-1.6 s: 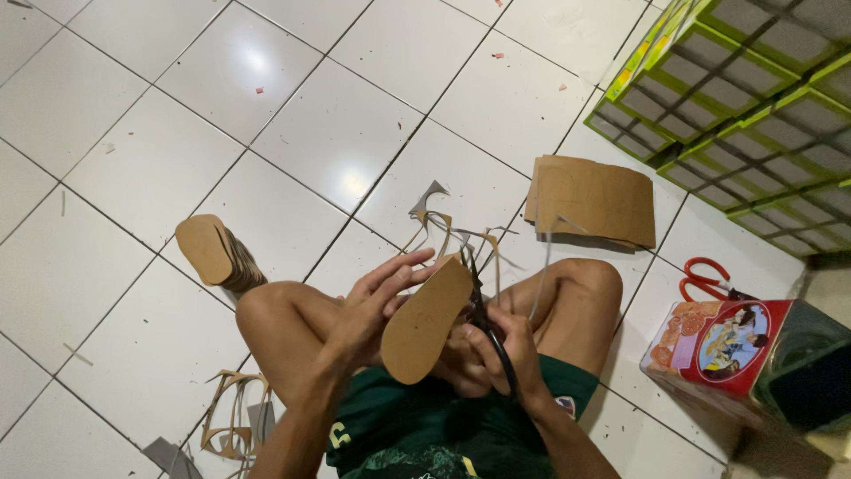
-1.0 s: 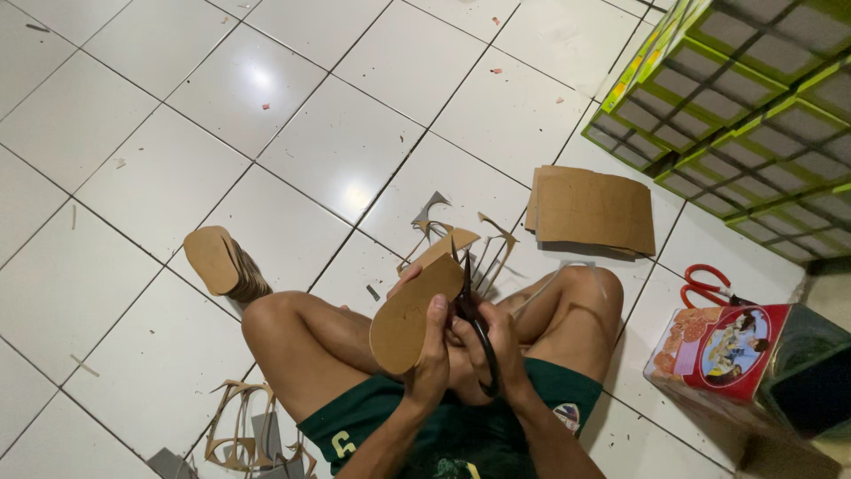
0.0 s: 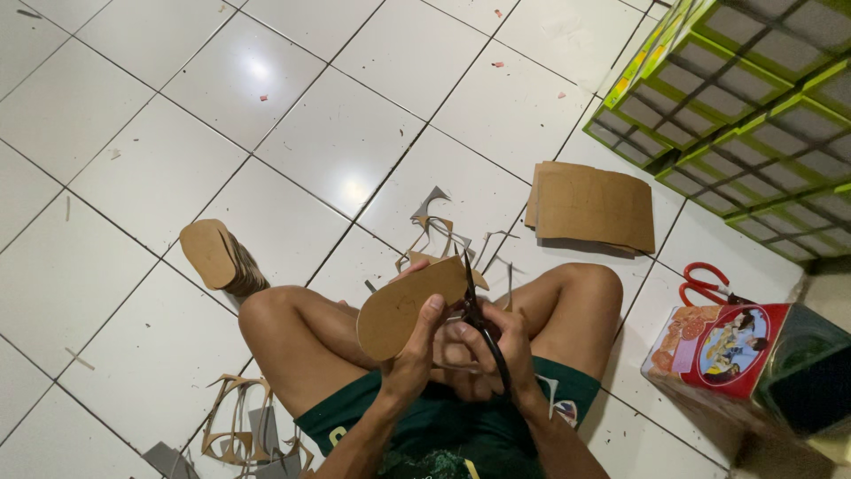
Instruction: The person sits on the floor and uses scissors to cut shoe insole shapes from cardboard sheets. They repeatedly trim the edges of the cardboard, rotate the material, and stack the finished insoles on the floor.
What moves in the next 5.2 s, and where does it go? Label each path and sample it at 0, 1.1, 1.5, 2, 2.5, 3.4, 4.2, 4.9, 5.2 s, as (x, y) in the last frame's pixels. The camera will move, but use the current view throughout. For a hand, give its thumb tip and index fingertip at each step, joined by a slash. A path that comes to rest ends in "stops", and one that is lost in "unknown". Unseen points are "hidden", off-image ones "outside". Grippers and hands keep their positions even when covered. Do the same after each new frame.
brown cardboard insole: (410, 307) (403, 297) (401, 296) (397, 291) (400, 299) (398, 285) (398, 270) stops
left hand: (437, 299)/(427, 262) (436, 291)/(445, 279) (433, 293)/(434, 269) (423, 284)/(433, 279) (432, 297)/(443, 292) (431, 294)/(437, 290) (428, 280)/(429, 264) (432, 287)/(431, 282) (432, 288)/(434, 283)

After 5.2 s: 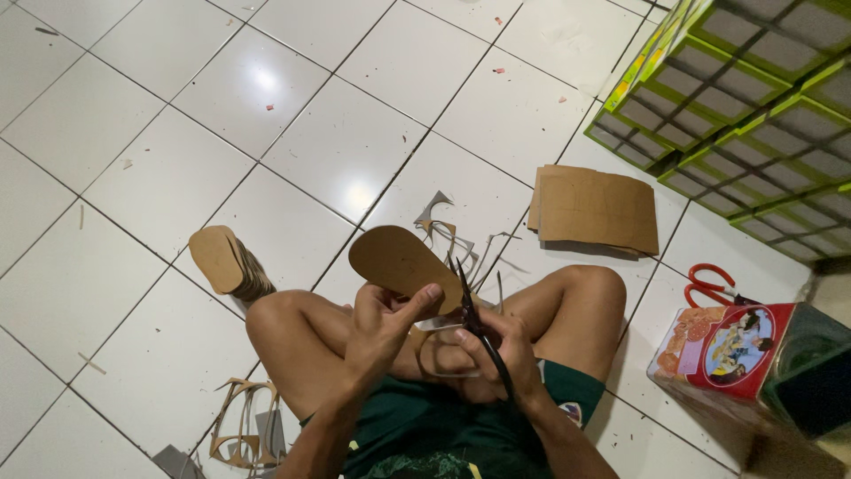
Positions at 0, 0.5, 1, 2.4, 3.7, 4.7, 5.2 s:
black scissors: (473, 321) (474, 321) (475, 323) (477, 319) (473, 325) (483, 344) (484, 345)
brown cardboard insole: (404, 269) (404, 264) (406, 263) (395, 267) (373, 301) (368, 313) (365, 311)
left hand: (434, 291)/(436, 286) (433, 289)/(432, 278) (433, 288)/(432, 273) (425, 286)/(423, 273) (411, 301)/(427, 291) (420, 322)/(406, 305) (418, 326)/(407, 303)
right hand: (460, 332)/(455, 322) (461, 336)/(457, 323) (461, 338)/(457, 329) (468, 332)/(463, 330) (454, 351)/(476, 310) (469, 377)/(481, 336) (476, 378)/(485, 342)

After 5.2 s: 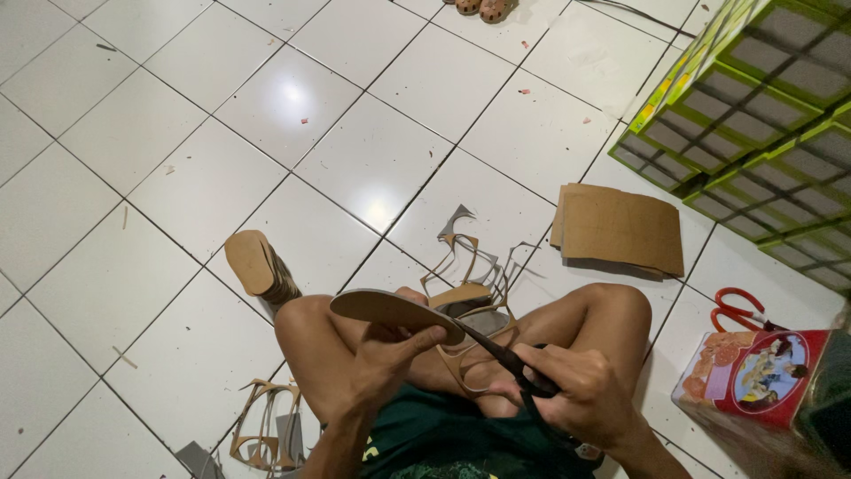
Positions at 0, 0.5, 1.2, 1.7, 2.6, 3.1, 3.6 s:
black scissors: (507, 358) (500, 298) (476, 280) (430, 318) (595, 367) (541, 294) (566, 308)
brown cardboard insole: (395, 315) (448, 303) (419, 290) (248, 264) stops
rectangular cardboard piece: (459, 295) (459, 295) (459, 295) (459, 295) (455, 302) (494, 281) (457, 249)
left hand: (442, 335)/(431, 313) (467, 344)/(451, 314) (408, 323)/(411, 302) (262, 273)/(256, 273) (459, 308)/(424, 279) (468, 320)/(458, 299) (449, 272)/(450, 264)
right hand: (498, 390)/(507, 355) (477, 316)/(483, 293) (450, 298)/(457, 282) (412, 329)/(417, 316) (578, 361)/(575, 353) (506, 298)/(519, 289) (538, 314)/(548, 284)

